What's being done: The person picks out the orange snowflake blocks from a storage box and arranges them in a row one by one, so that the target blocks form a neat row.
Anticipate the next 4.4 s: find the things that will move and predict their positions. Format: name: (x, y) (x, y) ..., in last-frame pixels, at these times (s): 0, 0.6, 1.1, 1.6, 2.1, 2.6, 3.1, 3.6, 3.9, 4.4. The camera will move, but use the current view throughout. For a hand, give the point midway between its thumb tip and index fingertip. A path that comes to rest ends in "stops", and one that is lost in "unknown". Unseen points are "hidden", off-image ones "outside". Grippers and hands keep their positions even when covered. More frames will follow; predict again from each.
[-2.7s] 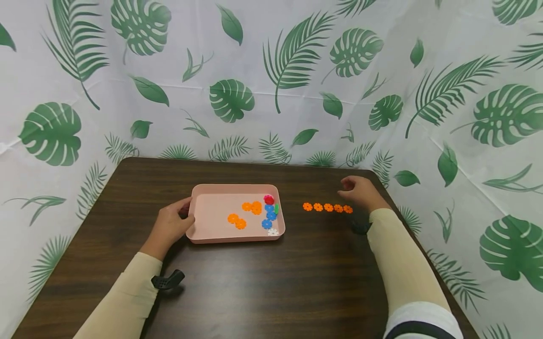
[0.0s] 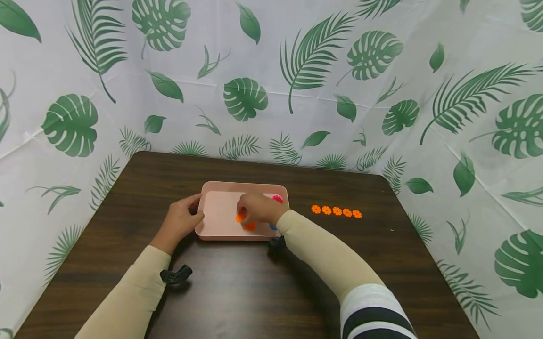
orange snowflake block: (241, 218) (244, 211) (251, 204) (263, 198) (285, 192) (313, 190) (338, 193) (357, 198) (364, 207) (368, 213)
right hand: (243, 220) (246, 213) (252, 207) (265, 201) (286, 195) (316, 192) (340, 195) (359, 202) (367, 209) (370, 215)

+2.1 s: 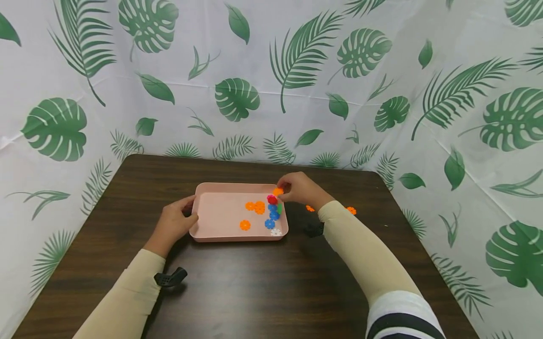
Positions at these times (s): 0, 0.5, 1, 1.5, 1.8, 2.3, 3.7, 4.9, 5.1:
orange snowflake block: (278, 191) (306, 189) (331, 191) (351, 196) (358, 204) (362, 210) hidden (361, 212) (361, 212)
right hand: (280, 195) (310, 190) (334, 193) (353, 199) (361, 206) (364, 212) (327, 180) (260, 207) (260, 209)

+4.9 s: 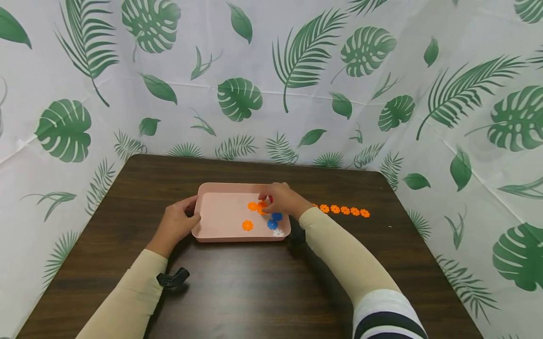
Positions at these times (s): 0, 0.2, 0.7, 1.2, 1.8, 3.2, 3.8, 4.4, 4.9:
orange snowflake block: (261, 209) (262, 209) (261, 209) (263, 208) (271, 199) (319, 212) (316, 216) stops
right hand: (263, 207) (263, 210) (263, 212) (263, 212) (272, 200) (321, 214) (319, 217) (319, 217) (318, 207)

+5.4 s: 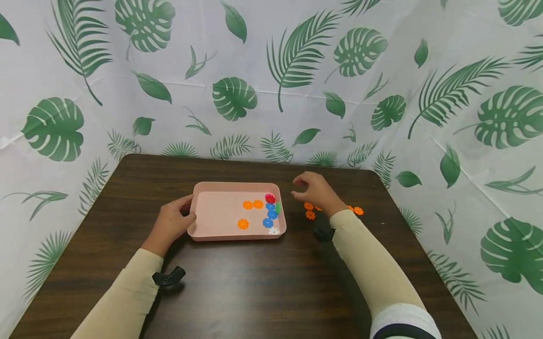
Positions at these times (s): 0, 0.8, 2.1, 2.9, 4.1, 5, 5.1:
orange snowflake block: (248, 205) (248, 205) (248, 204) (259, 193) (299, 189) (319, 204) (320, 207)
right hand: (295, 190) (257, 194) (250, 207) (261, 196) (302, 191) (321, 206) (322, 208)

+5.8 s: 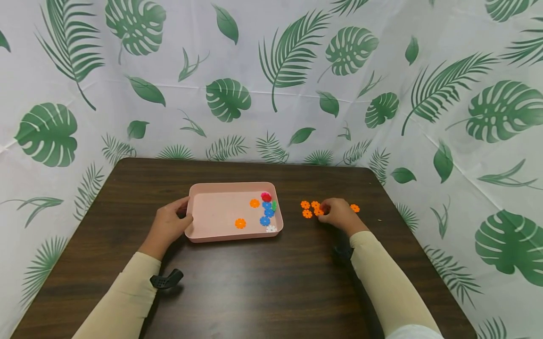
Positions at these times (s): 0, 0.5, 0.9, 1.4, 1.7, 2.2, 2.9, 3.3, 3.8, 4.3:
right hand: (322, 213) (322, 215) (322, 208) (310, 187) (296, 183) (272, 185) (250, 203) (246, 212) (244, 223) (244, 224)

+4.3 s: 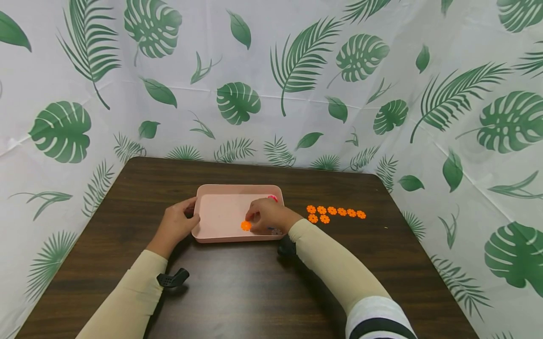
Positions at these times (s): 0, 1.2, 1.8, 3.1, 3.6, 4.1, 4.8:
orange snowflake block: (246, 225) (248, 223) (261, 209) (341, 217) (337, 219) stops
right hand: (251, 226) (252, 226) (265, 213) (344, 219) (340, 222) (340, 220) (329, 200)

